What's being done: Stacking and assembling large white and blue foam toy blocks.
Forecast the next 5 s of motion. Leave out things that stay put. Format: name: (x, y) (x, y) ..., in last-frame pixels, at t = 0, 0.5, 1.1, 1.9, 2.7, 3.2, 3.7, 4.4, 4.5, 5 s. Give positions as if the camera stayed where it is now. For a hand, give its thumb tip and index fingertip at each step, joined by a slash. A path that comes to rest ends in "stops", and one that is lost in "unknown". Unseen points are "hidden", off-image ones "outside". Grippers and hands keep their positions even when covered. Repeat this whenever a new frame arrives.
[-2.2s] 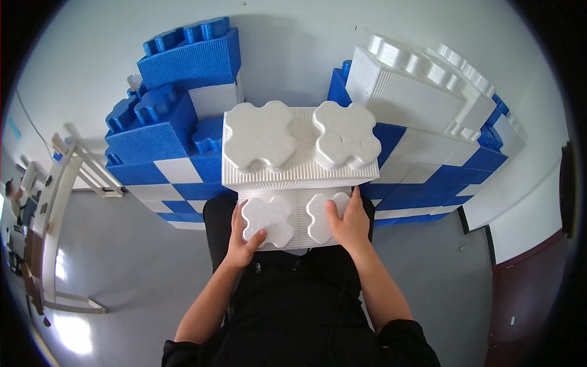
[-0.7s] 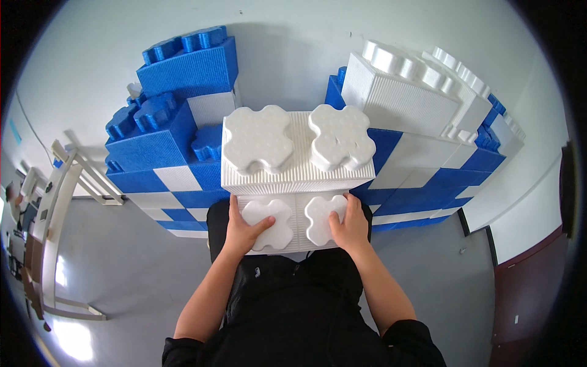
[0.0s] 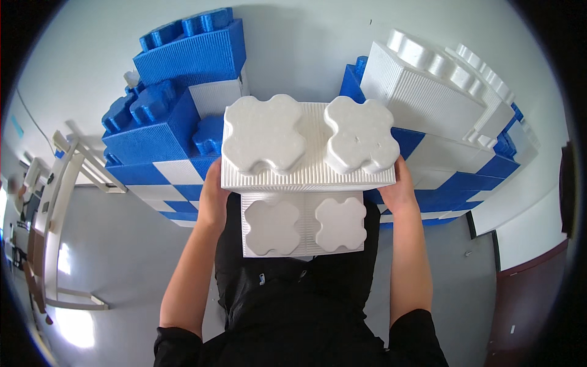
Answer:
white two-stud foam block with dented stud: (310, 144) (316, 144) (306, 140) (315, 196) (322, 197) (321, 220) (322, 218) (318, 221) (317, 219) (313, 222)
right hand: (396, 151)/(376, 145) (402, 149)/(378, 140) (398, 143)/(375, 134) (414, 203)/(392, 188) (419, 203)/(395, 189) (406, 220)/(387, 206) (342, 171)/(356, 167) (332, 174)/(354, 184) (335, 175)/(350, 178) (331, 179)/(351, 187)

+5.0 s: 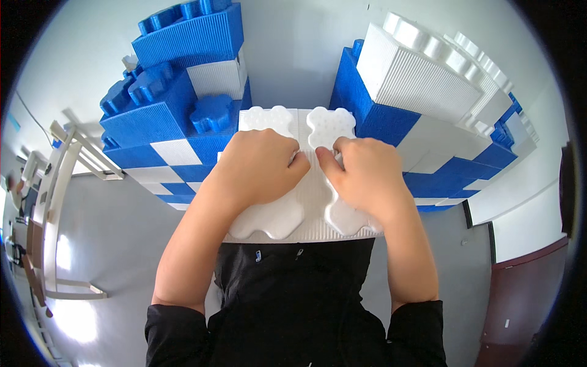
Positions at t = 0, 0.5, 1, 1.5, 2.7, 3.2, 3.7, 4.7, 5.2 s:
white two-stud foam block: (483, 76) (483, 76) (483, 76) (483, 76) (515, 95) (403, 28) (309, 106) (304, 121) (310, 127)
white two-stud foam block with dented stud: (307, 195) (308, 209) (305, 215) stops
left hand: (297, 158)/(288, 156) (298, 177)/(288, 171) (296, 185)/(288, 178) (292, 180)/(284, 170) (295, 186)/(289, 175) (204, 130)/(218, 120) (201, 126)/(233, 112) (228, 166)/(223, 124) (231, 165)/(227, 133)
right hand: (325, 152)/(345, 162) (328, 174)/(352, 184) (328, 179)/(348, 186) (462, 113)/(453, 110) (524, 130)/(518, 113) (472, 86)/(450, 66) (391, 119)/(378, 113) (392, 170)/(376, 153) (382, 169)/(373, 148)

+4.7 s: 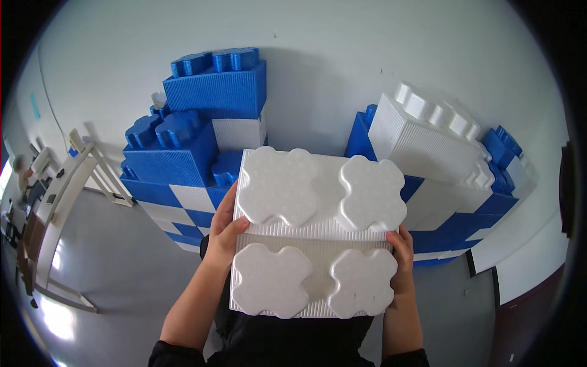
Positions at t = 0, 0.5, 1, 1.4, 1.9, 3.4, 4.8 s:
left hand: (248, 223)/(245, 182) (250, 221)/(247, 189) (251, 236)/(250, 207) (255, 236)/(248, 207) (251, 243)/(256, 216) (249, 239)/(250, 203) (243, 234)/(247, 204)
right hand: (393, 233)/(381, 217) (385, 232)/(379, 211) (378, 240)/(368, 222) (378, 240)/(370, 224) (384, 239)/(371, 226) (390, 230)/(370, 222) (393, 233)/(374, 221)

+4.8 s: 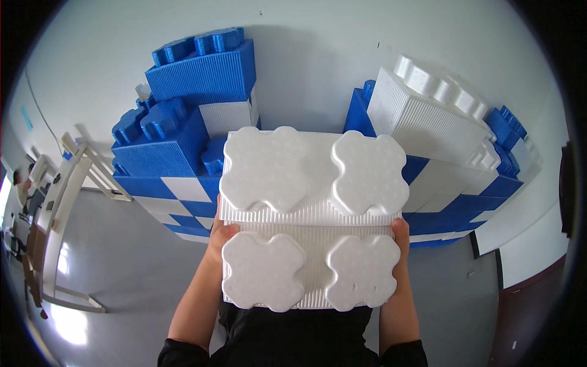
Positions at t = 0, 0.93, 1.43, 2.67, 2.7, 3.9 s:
white two-stud foam block: (315, 177) (372, 133) (520, 182) (487, 102) stops
left hand: (235, 228)/(239, 194) (242, 236)/(229, 182) (256, 256)/(265, 221) (245, 252)/(252, 215) (242, 250)/(248, 213) (248, 247)/(262, 233)
right hand: (396, 220)/(376, 207) (490, 171)/(454, 149) (541, 203)/(522, 192) (470, 172)/(461, 170) (458, 177)/(448, 175) (403, 239)/(384, 230)

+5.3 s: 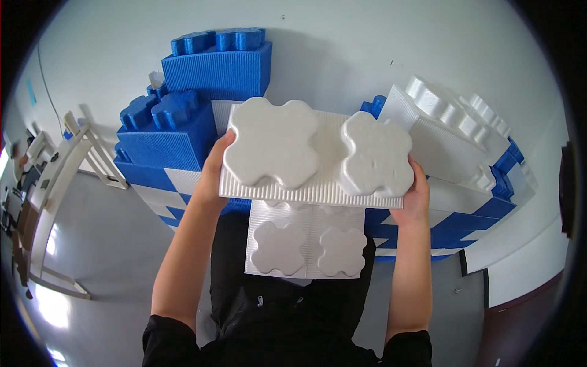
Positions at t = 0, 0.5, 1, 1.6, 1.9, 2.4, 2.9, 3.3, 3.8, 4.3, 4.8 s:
white two-stud foam block with dented stud: (316, 154) (327, 159) (324, 166) (319, 170) (320, 173) (321, 177) (320, 177) (318, 178) (321, 176) (322, 183) (322, 186)
left hand: (227, 131)/(252, 132) (247, 132)/(271, 140) (250, 142)/(272, 148) (242, 147)/(267, 152) (244, 152)/(268, 157) (248, 154)/(273, 155) (246, 154)/(273, 157) (244, 154)/(270, 159) (245, 157)/(271, 160) (246, 156)/(271, 161) (224, 166)/(253, 163)
right hand: (413, 160)/(396, 148) (409, 164)/(398, 157) (401, 175)/(391, 170) (395, 177)/(387, 171) (398, 182)/(390, 174) (404, 189)/(389, 177) (406, 191)/(386, 177) (404, 190)/(382, 177) (404, 191)/(384, 179) (400, 190)/(380, 178) (390, 191)/(368, 181)

